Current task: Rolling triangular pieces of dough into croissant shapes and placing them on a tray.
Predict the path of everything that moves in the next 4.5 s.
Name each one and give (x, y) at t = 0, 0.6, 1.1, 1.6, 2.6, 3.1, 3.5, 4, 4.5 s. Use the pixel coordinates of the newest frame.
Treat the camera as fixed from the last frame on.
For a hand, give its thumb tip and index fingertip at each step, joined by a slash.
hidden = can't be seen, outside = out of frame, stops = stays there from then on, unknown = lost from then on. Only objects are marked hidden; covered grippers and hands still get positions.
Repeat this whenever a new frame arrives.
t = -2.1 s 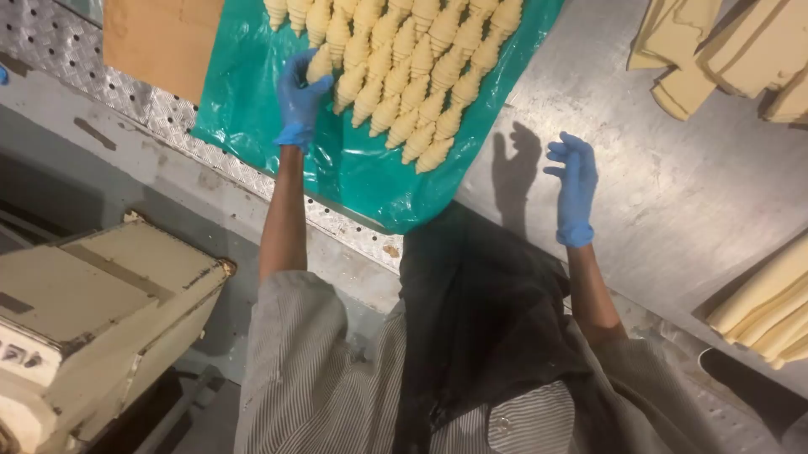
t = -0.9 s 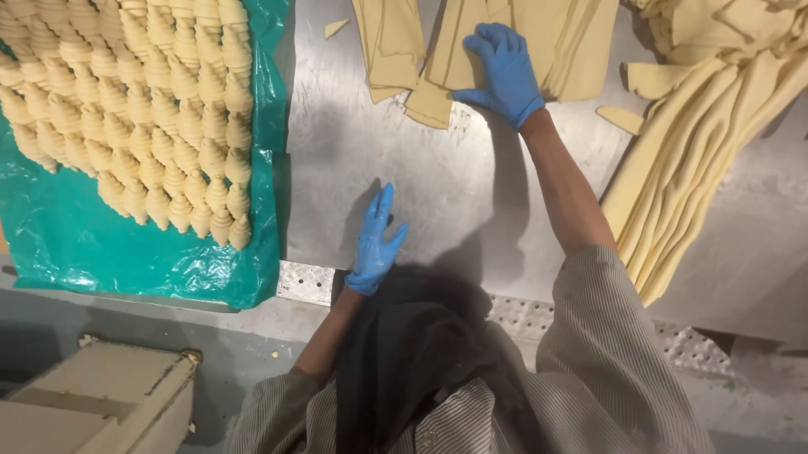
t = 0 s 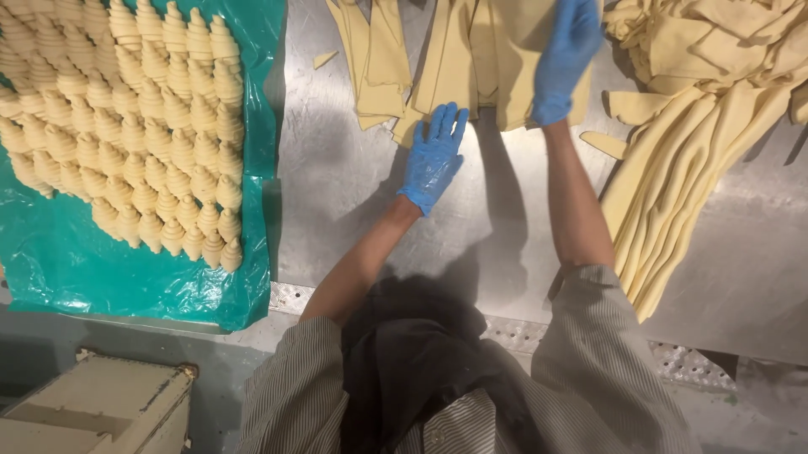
croissant dough piece: (545, 32) (435, 241) (385, 272) (361, 247) (359, 209) (368, 191) (360, 195) (368, 201) (368, 201)
left hand: (447, 147)/(461, 108) (418, 247)/(435, 236) (380, 314)/(384, 290) (375, 320)/(347, 285) (385, 303)/(363, 261) (384, 300)/(363, 258) (382, 302)/(364, 257) (364, 293)/(335, 249) (373, 291)/(338, 252)
right hand: (563, 2)/(548, 15) (458, 271)/(444, 268) (377, 261)/(361, 257) (342, 244)/(337, 238) (311, 129)/(306, 135) unknown

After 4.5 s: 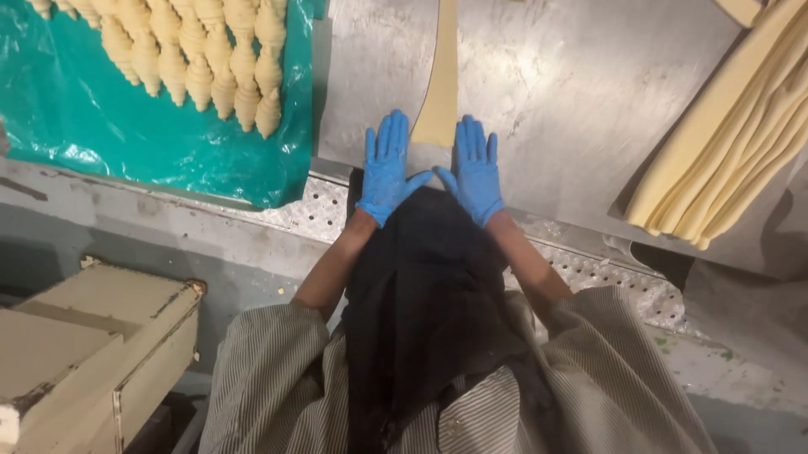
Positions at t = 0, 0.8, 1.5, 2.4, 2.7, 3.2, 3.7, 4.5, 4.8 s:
croissant dough piece: (442, 82) (450, 82) (440, 79) (434, 86) (436, 83) (433, 89) (435, 99) stops
left hand: (433, 179)/(405, 122) (429, 180)/(430, 139) (421, 173)/(429, 131) (424, 163)/(425, 121) (423, 159)/(424, 116) (429, 150)/(427, 105) (422, 138)/(430, 122) (421, 137)/(425, 122) (421, 134)/(428, 112)
right hand: (433, 172)/(460, 126) (430, 181)/(435, 143) (427, 170)/(436, 132) (427, 162)/(433, 123) (425, 161)/(427, 123) (427, 151)/(433, 105) (442, 141)/(447, 129) (429, 140)/(429, 126) (429, 138)/(428, 122)

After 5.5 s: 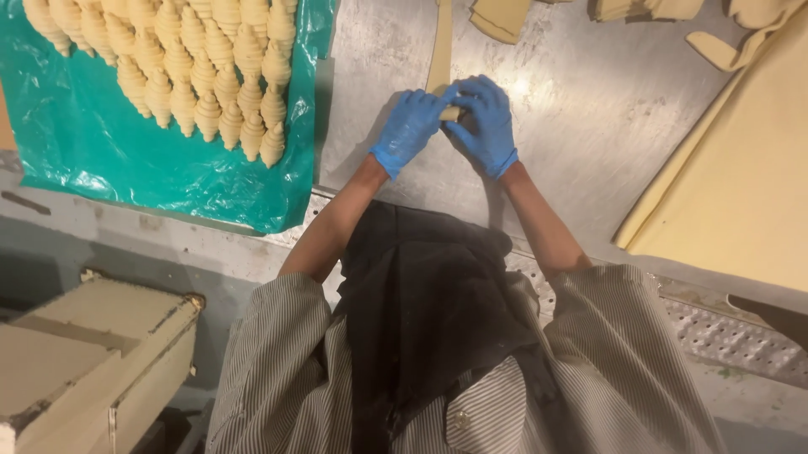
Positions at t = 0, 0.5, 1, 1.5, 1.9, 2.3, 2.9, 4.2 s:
croissant dough piece: (446, 98) (464, 124) (476, 156) (501, 166) (510, 161) (522, 167) (535, 176) (479, 153)
left hand: (431, 121)/(453, 90) (449, 125)/(459, 112) (470, 167)/(484, 140) (493, 177)/(511, 141) (506, 181)/(526, 148) (513, 177)/(528, 144) (527, 188)/(546, 159) (471, 171)/(483, 127)
right hand: (439, 130)/(450, 100) (467, 138)/(467, 122) (488, 166)/(498, 162) (514, 174)/(527, 169) (520, 174)/(531, 167) (534, 177)/(546, 177) (546, 178)/(557, 181) (497, 148)/(499, 155)

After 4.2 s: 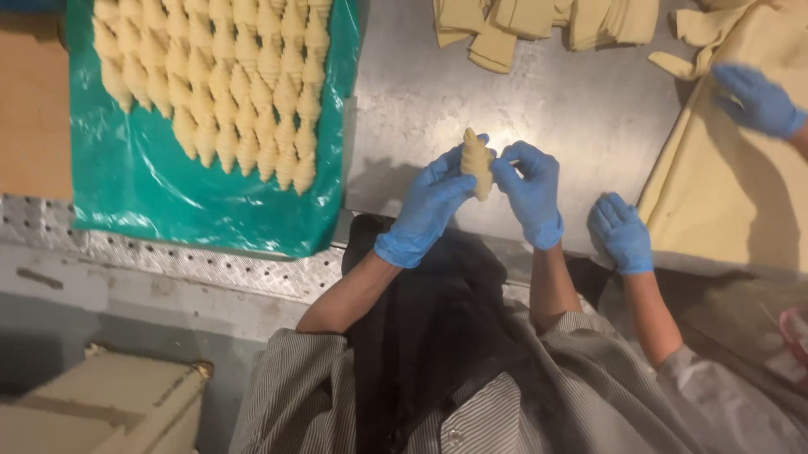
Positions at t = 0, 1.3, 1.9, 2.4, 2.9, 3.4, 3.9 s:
croissant dough piece: (476, 164) (106, 111) (128, 65) stops
croissant dough piece: hidden hidden hidden hidden outside (421, 114) (398, 136)
left hand: (471, 178)/(478, 141) (124, 121)/(100, 102) (161, 76)/(123, 56) (453, 115)/(449, 74) (485, 67)/(477, 23) (417, 128)/(422, 126) (388, 159)/(400, 156)
right hand: (493, 160)/(495, 166) (424, 93)/(415, 84) (503, 70)/(511, 58) (484, 13)/outside outside (445, 122)/(439, 122) (392, 108)/(380, 116)

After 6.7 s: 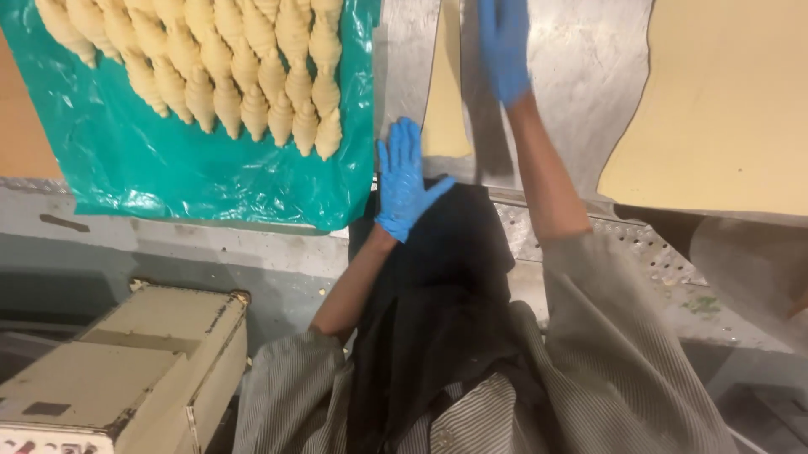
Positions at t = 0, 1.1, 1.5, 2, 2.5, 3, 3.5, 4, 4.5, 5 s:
croissant dough piece: (444, 95) (439, 88) (437, 89) (439, 89) (438, 89) (436, 94) (439, 90) (436, 96) (432, 108) (431, 110)
left hand: (453, 180)/(415, 128) (438, 193)/(426, 145) (440, 192)/(434, 139) (438, 191)/(435, 135) (441, 186)/(435, 130) (441, 182)/(433, 127) (445, 183)/(432, 122) (434, 154)/(435, 121) (424, 138)/(431, 121) (422, 134)/(424, 118)
right hand: (484, 38)/outside (453, 186)/(461, 142) (435, 188)/(440, 142) (434, 185)/(439, 139) (430, 179)/(440, 129) (431, 176)/(437, 128) (430, 171)/(435, 124) (440, 144)/(442, 125) (434, 138)/(436, 127) (430, 137)/(431, 121)

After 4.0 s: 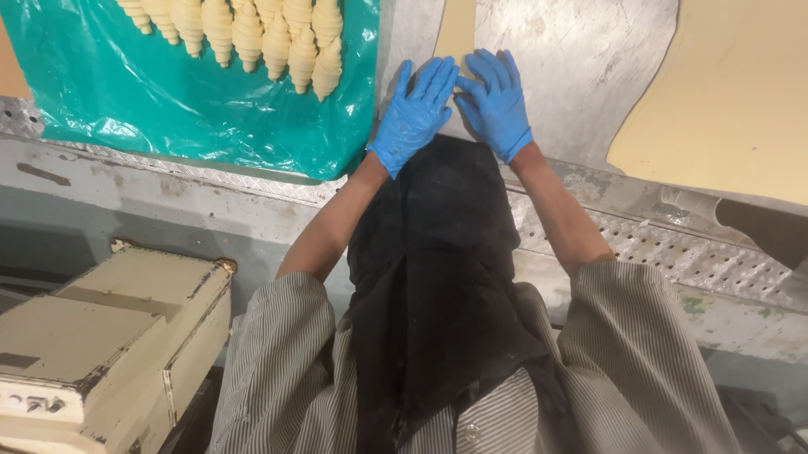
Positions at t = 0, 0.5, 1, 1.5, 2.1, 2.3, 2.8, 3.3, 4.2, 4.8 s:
croissant dough piece: (456, 44) (451, 57) (450, 59) (443, 60) (445, 52) (448, 53) (478, 84) (453, 97) (443, 110) (448, 109)
left hand: (447, 109)/(453, 70) (439, 89)/(450, 69) (437, 85)/(441, 65) (433, 91)/(438, 66) (428, 83)/(450, 41) (445, 69)/(448, 28) (468, 95)/(476, 73) (444, 116)/(453, 80) (423, 129)/(442, 92) (432, 128)/(454, 90)
right hand: (456, 98)/(461, 75) (451, 90)/(455, 75) (446, 88)/(450, 69) (439, 90)/(442, 67) (441, 82)/(447, 53) (446, 79)/(467, 16) (480, 100)/(494, 90) (468, 121)/(487, 118) (460, 120)/(477, 122) (471, 113)/(484, 115)

